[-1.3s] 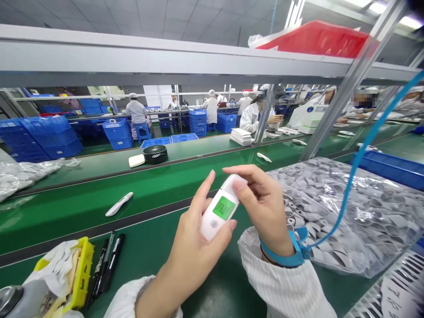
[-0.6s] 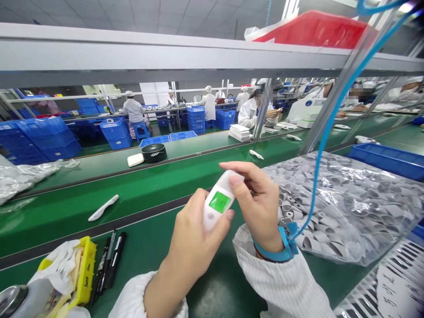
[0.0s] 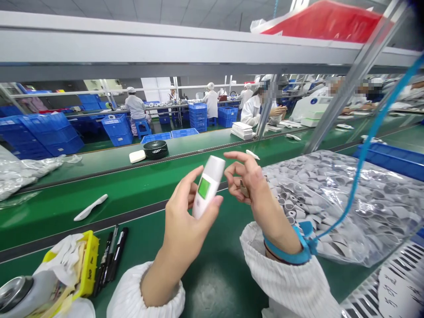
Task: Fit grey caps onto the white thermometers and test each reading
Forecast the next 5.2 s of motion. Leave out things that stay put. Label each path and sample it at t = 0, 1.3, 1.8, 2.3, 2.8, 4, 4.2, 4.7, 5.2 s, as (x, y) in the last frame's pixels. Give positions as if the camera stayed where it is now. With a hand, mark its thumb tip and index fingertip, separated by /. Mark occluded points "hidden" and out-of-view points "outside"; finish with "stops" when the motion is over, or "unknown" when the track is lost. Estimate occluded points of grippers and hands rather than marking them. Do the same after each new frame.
white thermometer: (206, 191) (207, 204) (199, 194) (189, 194) (200, 191) (150, 195) (140, 197) stops
white thermometer: (252, 155) (252, 155) (252, 155) (252, 155) (252, 155) (252, 155) (252, 155) (260, 145) (195, 183)
grey probe cap: (215, 167) (217, 174) (202, 167) (192, 169) (204, 166) (153, 187) (147, 189) stops
grey probe cap: hidden hidden hidden hidden hidden (268, 189) (270, 194) (269, 193) (259, 184)
thin metal pry tool: (240, 186) (216, 198) (205, 211) hidden hidden hidden hidden hidden hidden
silver coin battery: hidden (209, 191) (200, 192) (207, 195) (203, 189) hidden hidden hidden hidden
left hand: (219, 193)/(207, 175) (210, 205)/(207, 165) (203, 198)/(192, 158) (206, 197)/(193, 159) (206, 202)/(194, 155) (178, 183)/(173, 178) (198, 175)/(193, 172) (201, 164)/(196, 164) (175, 165)/(179, 156)
right hand: (241, 163)/(223, 160) (216, 192)/(210, 198) (204, 198)/(198, 205) (198, 197)/(210, 181) (254, 182)/(251, 182) (269, 194)/(263, 188) (273, 194)/(266, 187) (269, 195)/(263, 189) (259, 186)/(251, 179)

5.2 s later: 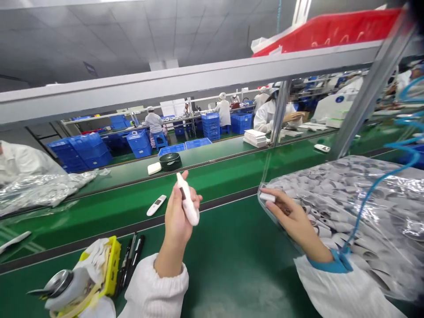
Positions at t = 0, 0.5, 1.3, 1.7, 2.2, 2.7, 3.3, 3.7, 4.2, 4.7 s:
white thermometer: hidden (195, 235) (209, 228) (215, 230) (219, 228) (216, 224) (209, 218) (187, 210) (192, 207) (193, 220)
grey probe cap: (267, 197) (234, 195) (223, 200) (223, 199) (225, 198) (222, 198) (218, 194) (188, 180) (199, 186) (207, 192)
thin metal pry tool: hidden hidden hidden hidden hidden hidden hidden (205, 207) (204, 206) (198, 217)
silver coin battery: hidden hidden hidden hidden hidden hidden hidden (190, 203) (197, 208) (195, 214)
left hand: (180, 180)/(186, 170) (200, 230)/(195, 184) (227, 234)/(203, 184) (213, 232)/(204, 187) (237, 238)/(228, 230) (230, 231)/(219, 237) (225, 223)/(210, 208) (185, 197)/(198, 202) (191, 202)/(200, 192) (198, 208)/(205, 208)
right hand: (267, 199)/(259, 192) (237, 188)/(233, 183) (222, 193)/(211, 184) (221, 194)/(210, 184) (224, 191)/(211, 186) (221, 191)/(208, 186) (213, 196)/(217, 180) (206, 203)/(213, 219) (205, 206)/(212, 221) (202, 212)/(193, 214)

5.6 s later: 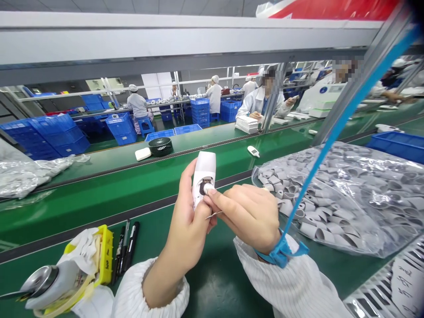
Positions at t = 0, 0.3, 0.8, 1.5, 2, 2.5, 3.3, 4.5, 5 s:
white thermometer: (204, 187) (208, 187) (206, 182) (220, 168) (207, 177) (173, 188) (153, 191) stops
white thermometer: (253, 151) (253, 151) (253, 151) (253, 151) (253, 151) (253, 151) (276, 131) (217, 208) (218, 205)
grey probe cap: (207, 162) (212, 163) (209, 159) (223, 155) (213, 173) (192, 178) (161, 184) stops
grey probe cap: hidden hidden hidden hidden hidden hidden (263, 186) (235, 167) (236, 169)
left hand: (211, 194)/(202, 159) (210, 195)/(203, 159) (210, 194)/(200, 158) (207, 185)/(202, 152) (201, 182)/(200, 174) (199, 177)/(194, 171) (223, 158)/(219, 158) (236, 215)/(221, 173) (234, 209)/(215, 168)
right hand: (211, 197)/(206, 195) (201, 190)/(216, 184) (226, 178)/(225, 170) (267, 189)/(262, 186) (265, 188)/(259, 183) unknown

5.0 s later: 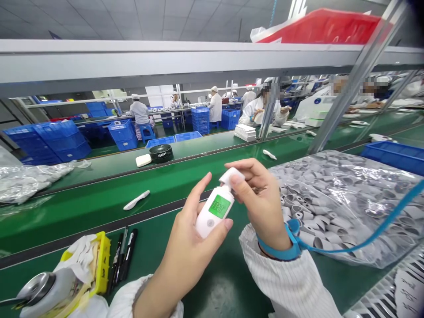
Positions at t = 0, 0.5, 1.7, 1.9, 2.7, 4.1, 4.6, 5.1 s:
white thermometer: (215, 212) (213, 209) (222, 203) (221, 204) (190, 195) (195, 204) (190, 197) (196, 197)
grey probe cap: (231, 178) (228, 184) (230, 180) (229, 180) (188, 166) (203, 174) (196, 171) (202, 172)
thin metal pry tool: hidden hidden hidden hidden (213, 195) (223, 202) (213, 193) hidden
silver coin battery: hidden hidden hidden hidden (190, 190) (209, 194) (197, 195) (203, 197)
left hand: (230, 215)/(212, 176) (230, 213)/(209, 176) (230, 213)/(218, 217) (228, 211)/(217, 217) (186, 184)/(192, 175) (203, 208)/(197, 166) (201, 202)/(188, 162) (204, 203)/(195, 162)
right hand: (224, 174)/(225, 171) (219, 178)/(218, 175) (220, 174)/(219, 172) (220, 174)/(219, 171) (220, 180)/(217, 197) (216, 195)/(210, 197) (194, 195)/(203, 193) (200, 191)/(206, 182)

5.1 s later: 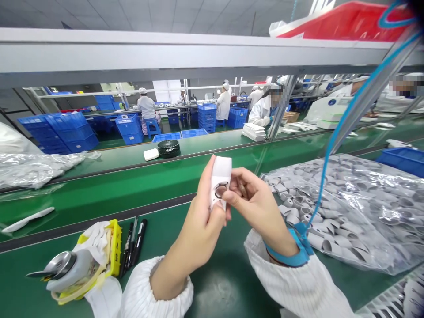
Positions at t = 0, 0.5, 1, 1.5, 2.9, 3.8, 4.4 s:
white thermometer: (219, 189) (213, 191) (217, 181) (180, 178) (157, 188) stops
white thermometer: (225, 165) (225, 165) (225, 165) (225, 165) (214, 198) (230, 208) (236, 213)
grey probe cap: (223, 166) (215, 163) (227, 170) (184, 175) (165, 181) stops
grey probe cap: hidden hidden hidden (276, 199) (268, 167) (247, 178) (252, 178)
left hand: (221, 197)/(213, 156) (215, 197)/(208, 156) (216, 188)/(209, 162) (188, 178)/(183, 174) (224, 195)/(212, 161) (248, 214)/(225, 172) (245, 211)/(236, 175)
right hand: (220, 185)/(223, 177) (279, 199)/(279, 203) (275, 205)/(275, 207) (276, 198)/(271, 197) (281, 155)/(261, 166) (247, 172)/(237, 165) (253, 171)/(241, 168)

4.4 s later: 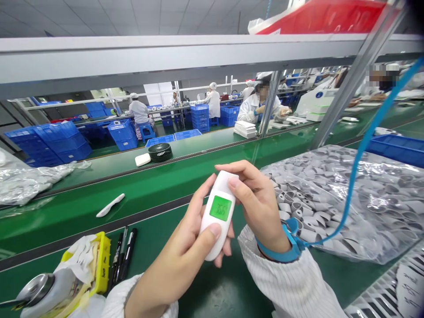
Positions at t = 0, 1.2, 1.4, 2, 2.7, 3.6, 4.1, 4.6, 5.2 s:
white thermometer: (219, 217) (219, 209) (219, 207) (190, 195) (196, 206) (194, 193) (204, 196) (196, 198) (198, 180)
grey probe cap: (227, 182) (226, 182) (224, 181) (190, 167) (208, 177) (198, 169) (207, 173) (199, 169) (207, 164)
thin metal pry tool: hidden hidden hidden (205, 188) (198, 203) (200, 224) (215, 186) (220, 179) (224, 172)
silver coin battery: hidden hidden hidden (191, 192) hidden (195, 196) (204, 198) (196, 194) hidden
left hand: (220, 218)/(215, 179) (231, 214)/(223, 215) (224, 212)/(215, 202) (189, 187)/(193, 173) (196, 188)/(206, 176) (197, 203)/(193, 168) (203, 208)/(199, 169) (198, 203)/(195, 168) (200, 190)/(192, 163)
right hand: (226, 175)/(217, 172) (222, 175)/(216, 172) (219, 175)/(215, 172) (207, 186)/(214, 207) (205, 193)/(196, 196) (194, 206)/(191, 204) (184, 201)/(200, 186) (213, 173)/(214, 181) (213, 172)/(212, 185)

